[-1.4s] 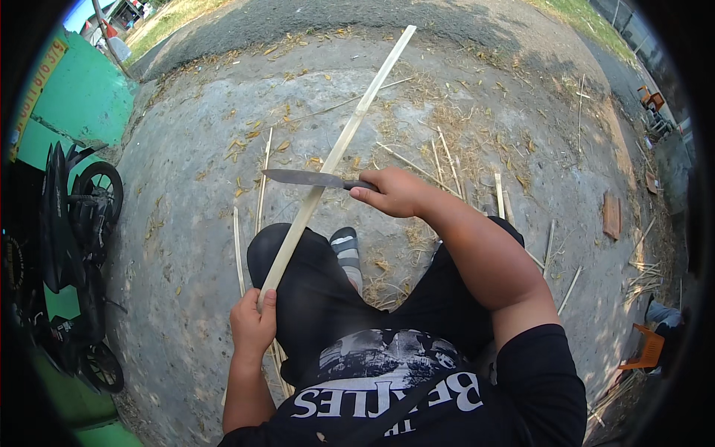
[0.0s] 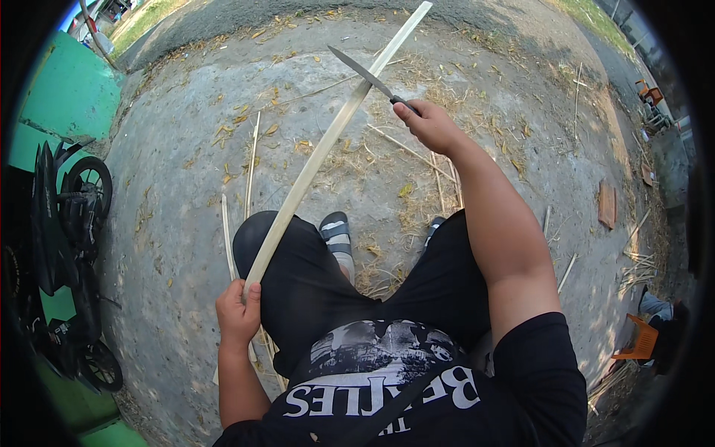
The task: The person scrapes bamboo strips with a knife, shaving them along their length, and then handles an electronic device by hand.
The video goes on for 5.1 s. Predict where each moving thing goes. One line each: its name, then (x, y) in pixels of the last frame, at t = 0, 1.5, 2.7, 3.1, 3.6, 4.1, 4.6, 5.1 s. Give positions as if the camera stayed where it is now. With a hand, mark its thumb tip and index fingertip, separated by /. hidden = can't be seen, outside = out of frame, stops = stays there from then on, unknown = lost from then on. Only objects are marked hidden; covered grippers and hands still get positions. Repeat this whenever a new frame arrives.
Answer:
long bamboo strip: (309, 170) (253, 207) (253, 197) (288, 213) (288, 213) (287, 209) (308, 187) (279, 182)
black-handled knife: (374, 80) (299, 151) (298, 145) (359, 114) (353, 110) (350, 106) (347, 103) (294, 191)
left hand: (256, 284)/(249, 295) (240, 275)/(239, 295) (233, 280)/(232, 300) (243, 287)/(236, 299) (341, 294)/(340, 288) (341, 294)/(341, 279) (272, 271)/(256, 262) (258, 303)/(254, 314)
right hand: (386, 113)/(394, 126) (329, 171)/(352, 164) (324, 168)/(346, 158) (326, 144)/(342, 147) (327, 147)/(345, 148) (325, 145)/(345, 144) (326, 158)/(348, 156) (332, 193)/(350, 186)

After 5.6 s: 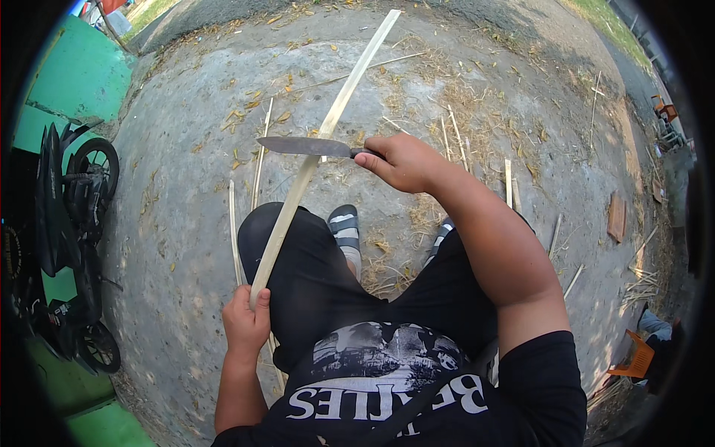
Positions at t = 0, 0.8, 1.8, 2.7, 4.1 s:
black-handled knife: (321, 148) (325, 130) (329, 125) (319, 144) (325, 135)
left hand: (266, 290)/(256, 299) (260, 284)/(253, 295) (258, 280)/(248, 296) (262, 280)/(252, 290) (260, 274)/(250, 284)
right hand: (354, 162)/(372, 164) (357, 147)/(372, 157) (356, 150)/(369, 159) (348, 163)/(367, 169) (352, 152)/(368, 160)

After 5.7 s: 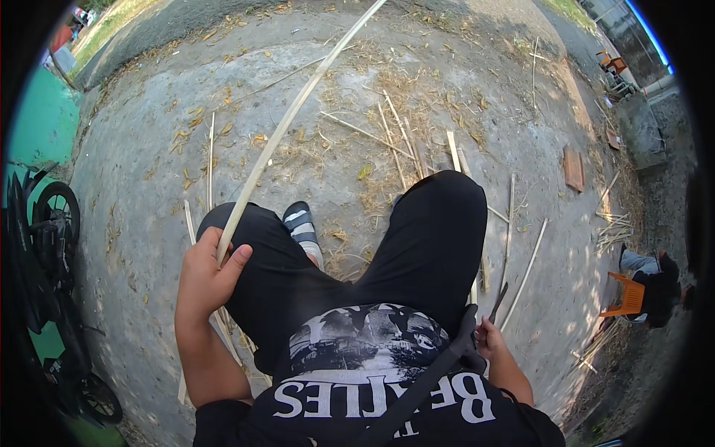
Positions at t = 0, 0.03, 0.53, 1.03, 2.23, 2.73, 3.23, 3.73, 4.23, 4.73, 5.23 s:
long bamboo strip: (266, 156) (267, 156) (273, 158) (278, 155) (259, 171) (258, 170) (254, 166) stops
black-handled knife: (494, 313) (490, 313) (497, 307) (505, 299) (501, 171) (482, 275) (483, 256) (490, 258) (555, 232) (508, 238) (477, 237)
small black electronic device with cable: hidden hidden hidden hidden hidden hidden hidden hidden (514, 248) (462, 265) (457, 267)
left hand: (248, 246)/(228, 251) (249, 247)/(229, 251) (252, 260)/(232, 265) (254, 260)/(236, 265) (247, 265)/(233, 269) (246, 261)/(231, 267) (245, 258)/(230, 266) stops
right hand: (487, 312)/(477, 317) (479, 317)/(468, 322) (460, 324)/(446, 325) (502, 319)/(478, 317) (453, 224)/(471, 227) (476, 286)/(449, 294) (475, 267)/(449, 271) (479, 259)/(463, 253) (520, 253)/(520, 239) (453, 294)/(483, 238) (449, 302)/(474, 257)

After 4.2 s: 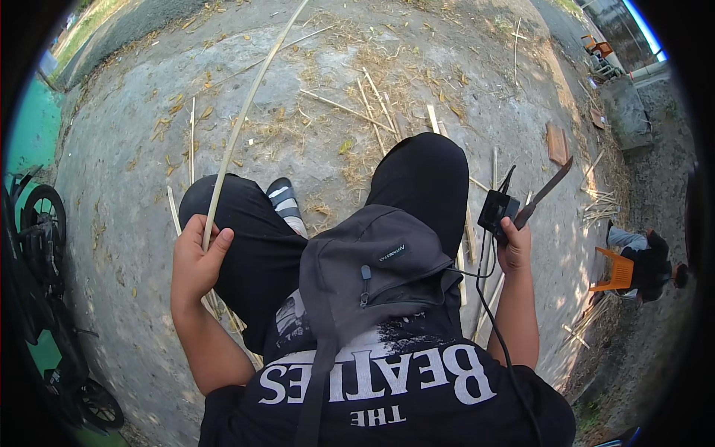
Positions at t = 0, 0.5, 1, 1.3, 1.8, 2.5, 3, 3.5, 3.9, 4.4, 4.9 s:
long bamboo strip: (235, 136) (237, 134) (237, 133) (237, 133) (237, 133) (288, 130) (372, 160) (331, 127) (281, 124) (365, 157) (276, 155)
black-handled knife: (540, 196) (492, 197) (460, 197) (510, 177) (517, 178) (507, 158) (511, 198) (502, 217) (503, 188) (492, 192) (512, 199)
small black electronic device with cable: (498, 212) (447, 226) (441, 228) (454, 233) (455, 221) (440, 222) (442, 242) (443, 247) (445, 248) (431, 255) (435, 251)
left hand: (230, 229)/(215, 239) (233, 227)/(216, 238) (232, 228)/(215, 236) (231, 227)/(215, 236) (232, 228)/(216, 238) (275, 236)/(248, 243) (341, 236)/(319, 221) (296, 223)/(284, 232) (248, 217)/(241, 235) (322, 315)/(292, 266) (266, 345)/(247, 318)
right hand: (505, 216)/(505, 204) (439, 256)/(466, 199) (436, 264)/(458, 218) (469, 251)/(480, 227) (479, 215)/(491, 214) (472, 210)/(486, 209) (473, 245)/(486, 248) (472, 253)/(475, 254) (477, 228)/(483, 227) (447, 254)/(468, 235) (452, 249)/(476, 240)

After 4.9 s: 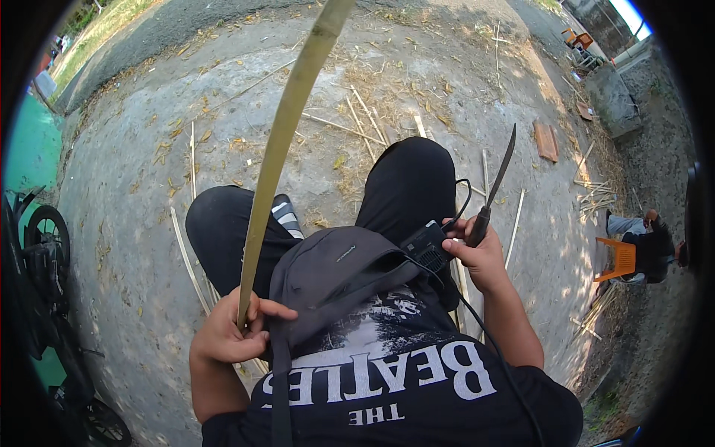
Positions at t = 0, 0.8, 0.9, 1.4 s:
long bamboo strip: (271, 168) (168, 369) (166, 363) (87, 307)
black-handled knife: (494, 190) (503, 193) (481, 187) (443, 196)
small black electronic device with cable: (427, 248) (428, 257) (415, 259) (409, 255)
left hand: (270, 345)/(251, 318) outside/(98, 425) (128, 446)/(103, 428) (151, 386)/(131, 317)
right hand: (443, 244)/(465, 234) (443, 255)/(467, 238) (434, 261)/(457, 240) (428, 253)/(437, 229)

